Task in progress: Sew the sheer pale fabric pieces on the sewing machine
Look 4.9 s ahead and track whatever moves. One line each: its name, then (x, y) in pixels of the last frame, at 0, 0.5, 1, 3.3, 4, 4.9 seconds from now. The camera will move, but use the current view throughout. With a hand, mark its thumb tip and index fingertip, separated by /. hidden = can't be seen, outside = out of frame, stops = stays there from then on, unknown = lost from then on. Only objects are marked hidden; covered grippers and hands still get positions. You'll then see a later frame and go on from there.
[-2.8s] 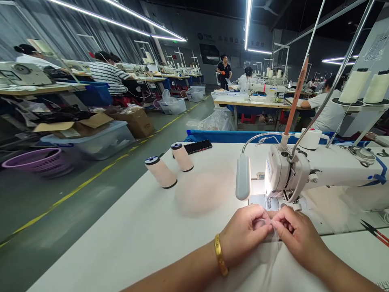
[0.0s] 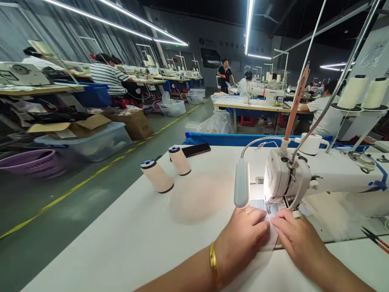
sheer pale fabric piece: (270, 243) (269, 237) (269, 228) (271, 228) (270, 229) (269, 220)
left hand: (265, 228)/(266, 235) (264, 223)/(267, 231) (266, 240)/(259, 233) (264, 253)/(261, 255) (263, 232)/(267, 242) (263, 226)/(268, 232)
right hand: (282, 226)/(272, 230) (281, 222)/(275, 231) (281, 226)/(268, 223) unknown

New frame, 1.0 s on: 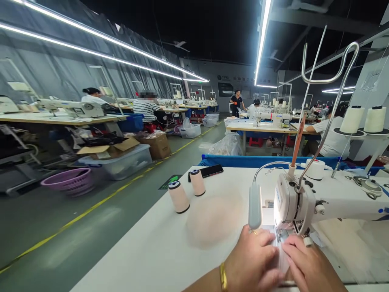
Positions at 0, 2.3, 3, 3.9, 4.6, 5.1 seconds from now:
sheer pale fabric piece: (281, 258) (284, 257) (283, 258) (282, 247) (279, 239) (278, 236)
left hand: (279, 272)/(271, 262) (278, 287)/(274, 291) (275, 261)/(281, 273) (275, 254)/(281, 261) (273, 240)/(276, 253) (275, 248)/(268, 255)

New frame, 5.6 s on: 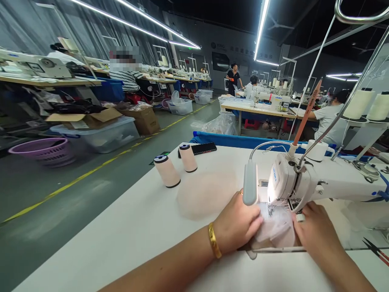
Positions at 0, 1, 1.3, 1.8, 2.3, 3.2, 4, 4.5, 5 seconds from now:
sheer pale fabric piece: (275, 225) (272, 224) (272, 225) (273, 224) (274, 219) (272, 215) (263, 209) (248, 222) (209, 272)
left hand: (260, 218)/(253, 224) (267, 230)/(271, 234) (267, 232)/(271, 237) (266, 238)/(271, 242) (266, 226)/(271, 232) (264, 220)/(265, 228) unknown
right hand: (296, 216)/(289, 221) (289, 236)/(275, 239) (289, 236)/(272, 232) (290, 234)/(272, 233) (289, 228)/(274, 219) (287, 231)/(272, 230) (286, 226)/(272, 220) (276, 256)/(257, 257) (217, 283)/(228, 260)

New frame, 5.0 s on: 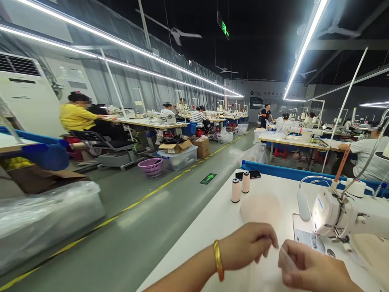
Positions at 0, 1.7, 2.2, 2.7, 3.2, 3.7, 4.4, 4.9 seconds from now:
sheer pale fabric piece: hidden (369, 247) (364, 242) (355, 291) outside outside (323, 283) (324, 283)
right hand: (284, 272)/(288, 260) outside/(380, 247) (385, 244)/(373, 239) outside/(371, 288) outside/(331, 268) (340, 271)/(343, 285) (322, 252)/(323, 259) (322, 250)/(323, 260)

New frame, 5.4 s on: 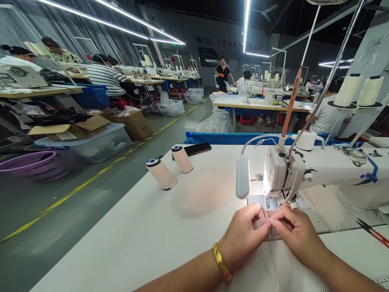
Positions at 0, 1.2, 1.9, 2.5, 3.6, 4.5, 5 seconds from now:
left hand: (271, 223)/(261, 229) (272, 228)/(264, 225) (269, 225)/(263, 223) (272, 225)/(267, 221) (275, 224)/(269, 231) (274, 226)/(274, 224) (277, 226)/(268, 229)
right hand: (274, 220)/(273, 229) (275, 222)/(275, 232) (271, 221)/(266, 220) (273, 223)/(272, 228) (270, 223)/(268, 220) (277, 219)/(278, 228) (276, 218)/(277, 228)

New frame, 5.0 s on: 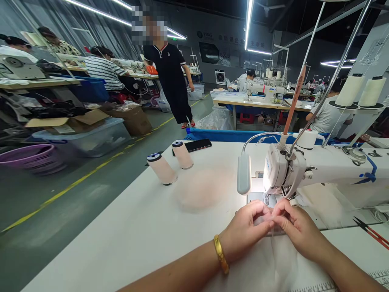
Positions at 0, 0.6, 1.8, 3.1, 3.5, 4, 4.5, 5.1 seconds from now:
sheer pale fabric piece: (272, 253) (272, 253) (270, 251) (270, 237) (270, 236) (269, 223) (269, 205) (270, 210)
left hand: (276, 223)/(266, 225) (280, 225)/(267, 226) (266, 220)/(266, 230) (264, 217)/(266, 219) (264, 219)/(266, 219) (253, 230)/(257, 236) (258, 213)/(265, 215) (269, 216)/(260, 225)
right hand: (275, 215)/(276, 225) (276, 217)/(278, 226) (274, 212)/(274, 218) (280, 210)/(270, 210) (280, 209)/(269, 209) (281, 224)/(275, 231) (282, 206)/(273, 205) (282, 209)/(276, 212)

